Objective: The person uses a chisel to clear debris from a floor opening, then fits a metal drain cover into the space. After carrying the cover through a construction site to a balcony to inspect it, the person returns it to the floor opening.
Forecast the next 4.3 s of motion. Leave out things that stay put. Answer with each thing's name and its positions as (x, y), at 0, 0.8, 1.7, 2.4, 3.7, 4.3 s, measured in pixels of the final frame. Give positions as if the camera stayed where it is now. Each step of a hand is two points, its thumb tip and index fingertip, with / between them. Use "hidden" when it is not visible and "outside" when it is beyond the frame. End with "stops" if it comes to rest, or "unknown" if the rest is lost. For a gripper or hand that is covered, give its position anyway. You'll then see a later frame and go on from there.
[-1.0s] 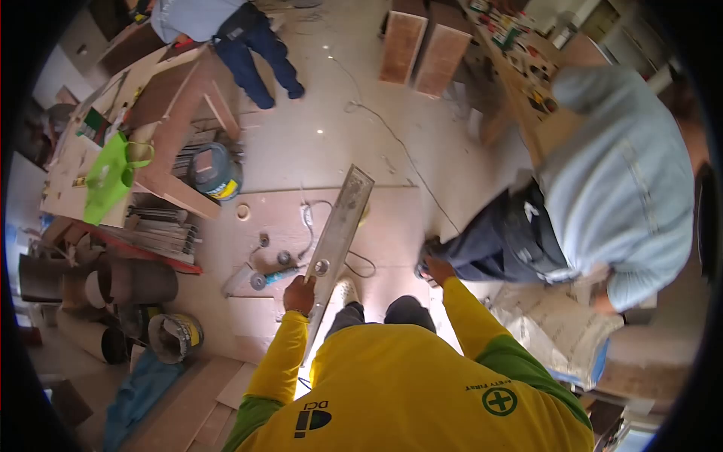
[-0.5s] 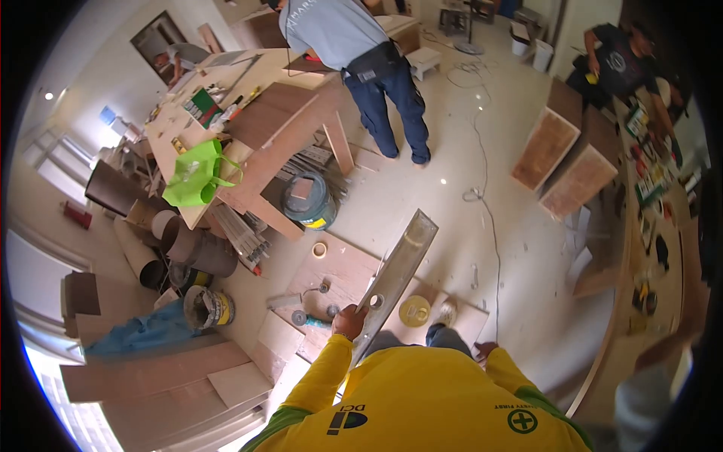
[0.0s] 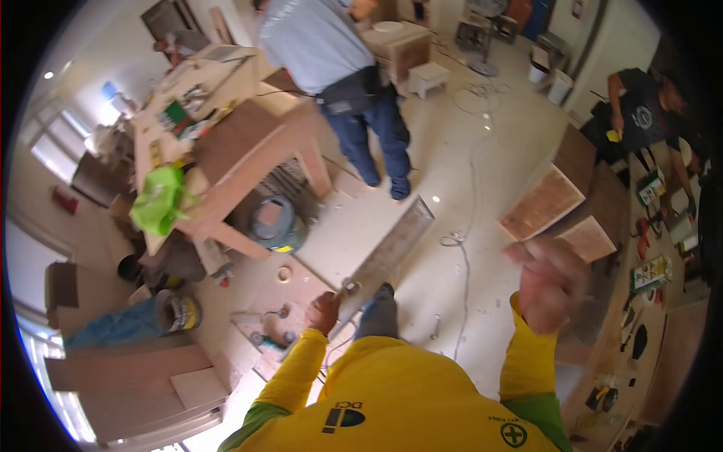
long metal drain cover: (361, 280) (444, 107) (481, 53) (548, 54) (649, 131) (676, 182)
left hand: (341, 294)/(334, 296) (436, 107)/(431, 110) (475, 52)/(471, 52) (541, 50)/(538, 50) (646, 125)/(645, 125) (675, 176)/(673, 176)
right hand: (527, 270)/(526, 247) (515, 7)/(513, 4) outside (570, 60)/(568, 63) (619, 136)/(614, 136) (651, 175)/(649, 176)

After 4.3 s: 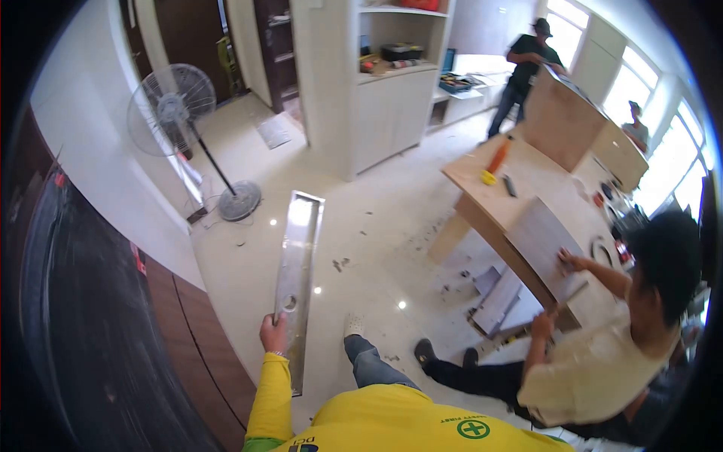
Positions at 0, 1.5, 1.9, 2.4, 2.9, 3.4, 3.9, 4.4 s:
long metal drain cover: (295, 292) (235, 111) (215, 112) (188, 115) (156, 133) (126, 146) (97, 153) (82, 174)
left hand: (282, 311)/(277, 315) (234, 111)/(235, 112) (214, 112)/(214, 112) (186, 114)/(186, 117) (153, 132)/(154, 137) (122, 148)/(125, 149) (94, 157)/(95, 160) (79, 179)/(80, 181)
right hand: (522, 345)/(525, 345) (310, 110)/(310, 112) (281, 96)/(281, 97) (253, 97)/(255, 99) (174, 110)/(176, 112) (125, 125)/(126, 131) (101, 142)/(100, 148) (85, 167)/(85, 169)

